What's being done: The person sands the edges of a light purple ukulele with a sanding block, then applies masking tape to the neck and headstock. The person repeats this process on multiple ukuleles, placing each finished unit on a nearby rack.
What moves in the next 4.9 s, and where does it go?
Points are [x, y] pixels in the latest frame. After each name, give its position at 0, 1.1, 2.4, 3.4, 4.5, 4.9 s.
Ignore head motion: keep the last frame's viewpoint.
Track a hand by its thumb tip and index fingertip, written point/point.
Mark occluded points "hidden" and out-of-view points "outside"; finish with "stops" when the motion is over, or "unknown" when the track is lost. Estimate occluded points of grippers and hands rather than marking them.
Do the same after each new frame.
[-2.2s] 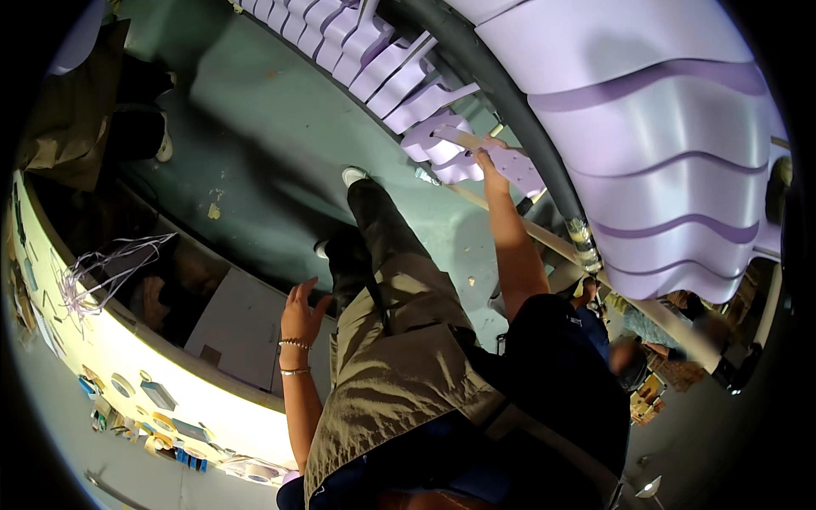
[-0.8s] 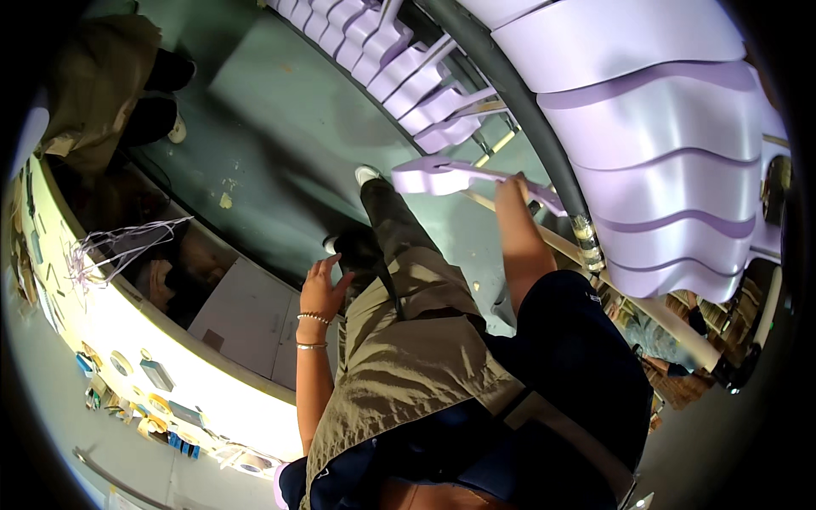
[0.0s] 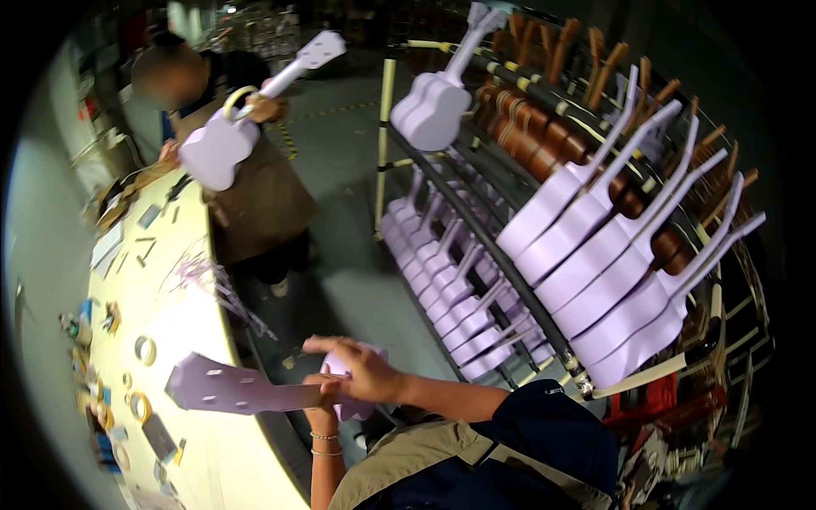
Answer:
light purple ukulele: [334, 386] [244, 472] outside outside outside outside
left hand: [328, 380]/[329, 386] outside outside outside outside outside
right hand: [324, 385]/[318, 342] [221, 360]/[230, 392] [199, 401]/[223, 433] [224, 436]/[214, 436] [271, 469]/[232, 490] [274, 468]/[256, 475]

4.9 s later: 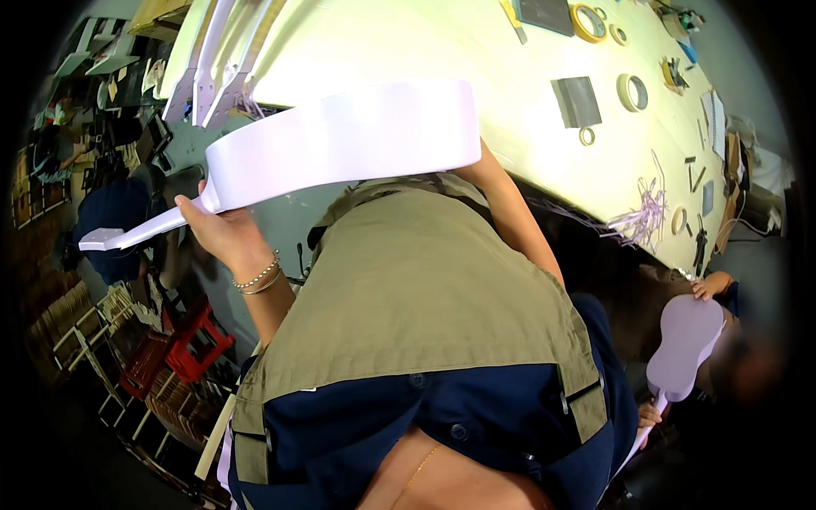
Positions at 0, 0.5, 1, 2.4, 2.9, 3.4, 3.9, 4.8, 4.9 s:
light purple ukulele: [287, 153] [297, 144] [304, 135] [341, 99] [312, 125] [316, 136] [297, 137] [400, 69] [403, 67]
left hand: [180, 199]/[199, 185] [171, 194]/[185, 179] [175, 177]/[196, 159] [199, 144]/[207, 134] [229, 169]/[236, 158] [244, 168]/[262, 154] [173, 126]/[176, 109] [389, 28]/outside [394, 27]/outside
right hand: [419, 139]/[428, 98] [419, 158]/[427, 101] [431, 142]/[445, 91] [489, 102]/[491, 75] [433, 152]/[437, 81] [480, 156]/[439, 68] [423, 139]/[462, 68] [434, 131]/[494, 55] [440, 126]/[497, 55]

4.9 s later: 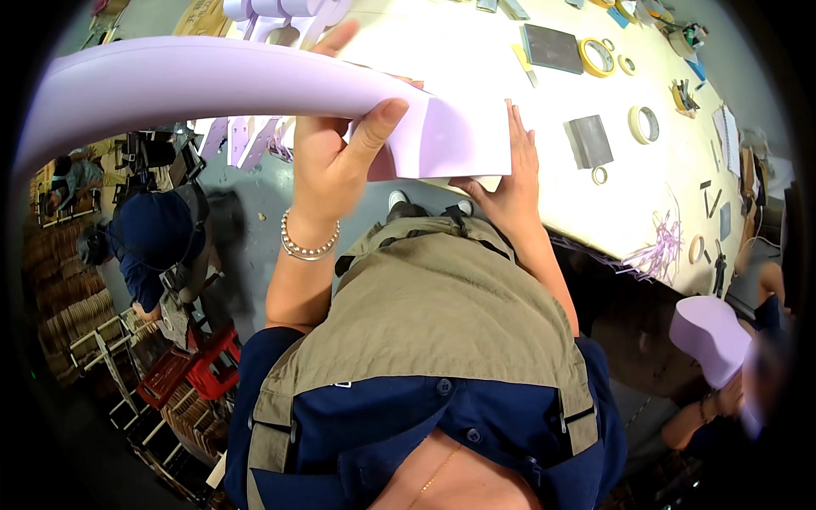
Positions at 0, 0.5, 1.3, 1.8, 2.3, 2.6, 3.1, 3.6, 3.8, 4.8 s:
light purple ukulele: [414, 130] [327, 131] [346, 145] [386, 154] [396, 128] [375, 119] [280, 147] [294, 124] [309, 123] [329, 148]
left hand: [398, 105]/[392, 68] [230, 130]/[245, 118] [253, 150]/[265, 129] [286, 167]/[296, 118] [246, 154]/[273, 92] [222, 161]/[221, 94] [268, 76]/[253, 63] [245, 56]/[228, 46] [156, 98]/[153, 91] [133, 211]/[157, 190]
right hand: [454, 178]/[503, 108] [517, 161]/[483, 135] [529, 168]/[493, 142] [528, 158]/[514, 141] [530, 151]/[502, 136] [516, 156]/[482, 154] [516, 138]/[476, 138] [515, 137]/[477, 134] [512, 137]/[472, 130] [444, 205]/[471, 136]

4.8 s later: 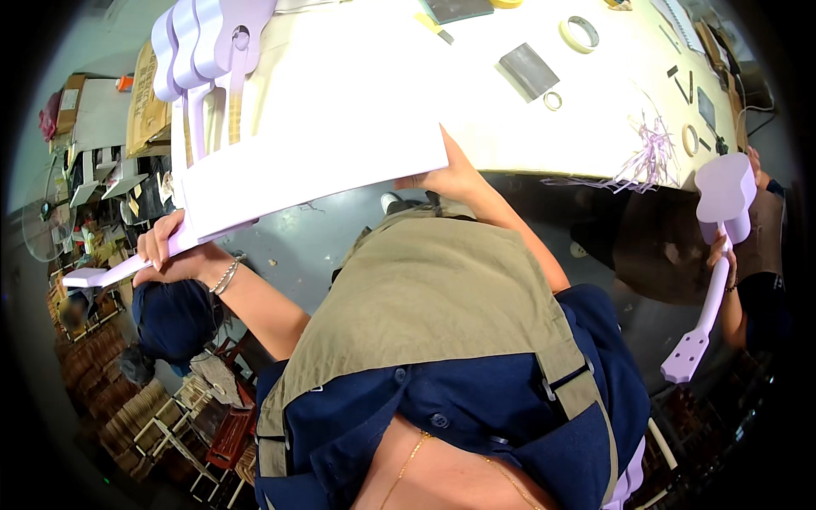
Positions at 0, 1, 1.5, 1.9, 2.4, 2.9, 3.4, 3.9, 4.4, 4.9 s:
light purple ukulele: [268, 178] [263, 153] [296, 116] [300, 96] [293, 95] [318, 69] [339, 48] [322, 82] [300, 104] [288, 110]
purple masking tape strip: hidden hidden hidden hidden hidden [205, 161] [269, 231] hidden hidden hidden
left hand: [134, 287]/[148, 264] [135, 197]/[133, 174] [241, 18]/outside [105, 52]/[84, 47] [100, 38]/[84, 50] [208, 223]/[202, 240] [195, 268]/[197, 266] [131, 211]/[122, 203] [89, 49]/[99, 35] [78, 63]/[97, 46]
right hand: [396, 189]/[401, 115] [469, 159]/[454, 76] [269, 103]/[250, 34] [262, 89]/[248, 33] [242, 88]/[254, 27] outside outside [299, 33]/[275, 18] [282, 92]/[251, 60] [274, 98]/[238, 69]

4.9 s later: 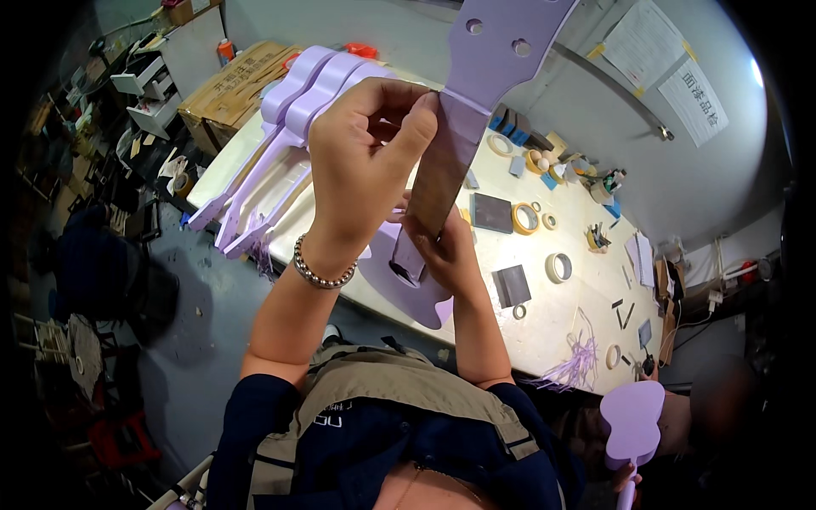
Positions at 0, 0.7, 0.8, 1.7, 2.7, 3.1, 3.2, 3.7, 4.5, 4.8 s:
light purple ukulele: [413, 242] [451, 262] [454, 262] [471, 239] [452, 305] [429, 307] [430, 305] [432, 307] [427, 306] [430, 297]
yellow utility knife: [468, 223] [468, 223] [468, 223] [468, 223] [468, 223] [468, 223] [468, 223] [451, 225] [453, 258] [455, 278]
purple masking tape strip: hidden [354, 217] [351, 232] [211, 320] hidden hidden hidden hidden hidden hidden
left hand: [428, 104]/[426, 103] [279, 174]/[283, 180] [270, 202]/[274, 207] [209, 320]/[212, 316] [345, 265]/[331, 252] [409, 256]/[405, 254] [417, 258]/[415, 256] [419, 259]/[417, 258] [413, 246]/[413, 252] [422, 240]/[423, 251]
right hand: [408, 227]/[407, 192] [472, 229]/[475, 198] [489, 226]/[488, 204] [486, 202]/[534, 201] [431, 241]/[419, 250] [416, 237]/[407, 255] [442, 232]/[437, 236] [467, 229]/[460, 223] [440, 270]/[453, 254] [445, 282]/[443, 281]

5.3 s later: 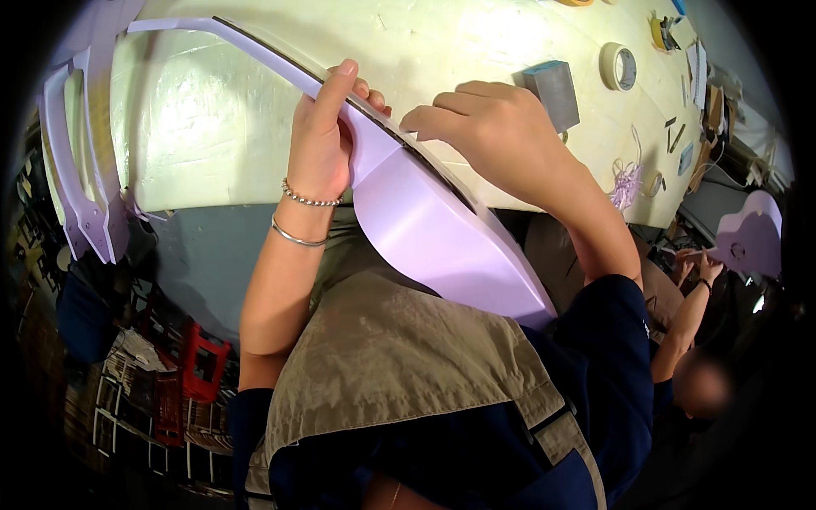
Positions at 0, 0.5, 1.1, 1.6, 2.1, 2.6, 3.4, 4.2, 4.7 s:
light purple ukulele: [398, 187] [395, 189] [394, 192] [394, 188] [399, 189] [393, 175] [409, 179] [415, 186] [409, 190]
yellow utility knife: [469, 95] [504, 72] [492, 106] [483, 130] [476, 86] [465, 32] outside outside [343, 25]
left hand: [348, 63]/[352, 83] [360, 70]/[358, 77] [361, 69]/[357, 76] [361, 68]/[364, 80] [373, 116]/[355, 77] [289, 45]/[297, 37] [404, 141]/[357, 82] [404, 140]/[358, 83] [396, 135]/[360, 82]
right hand: [451, 133]/[427, 121] [439, 127]/[423, 120] [451, 135]/[436, 130] [448, 150]/[439, 128] [471, 75]/[465, 70] [465, 34]/[416, 0] [230, 5]/[228, 4] [291, 28]/[276, 28] [333, 59]/[318, 54]

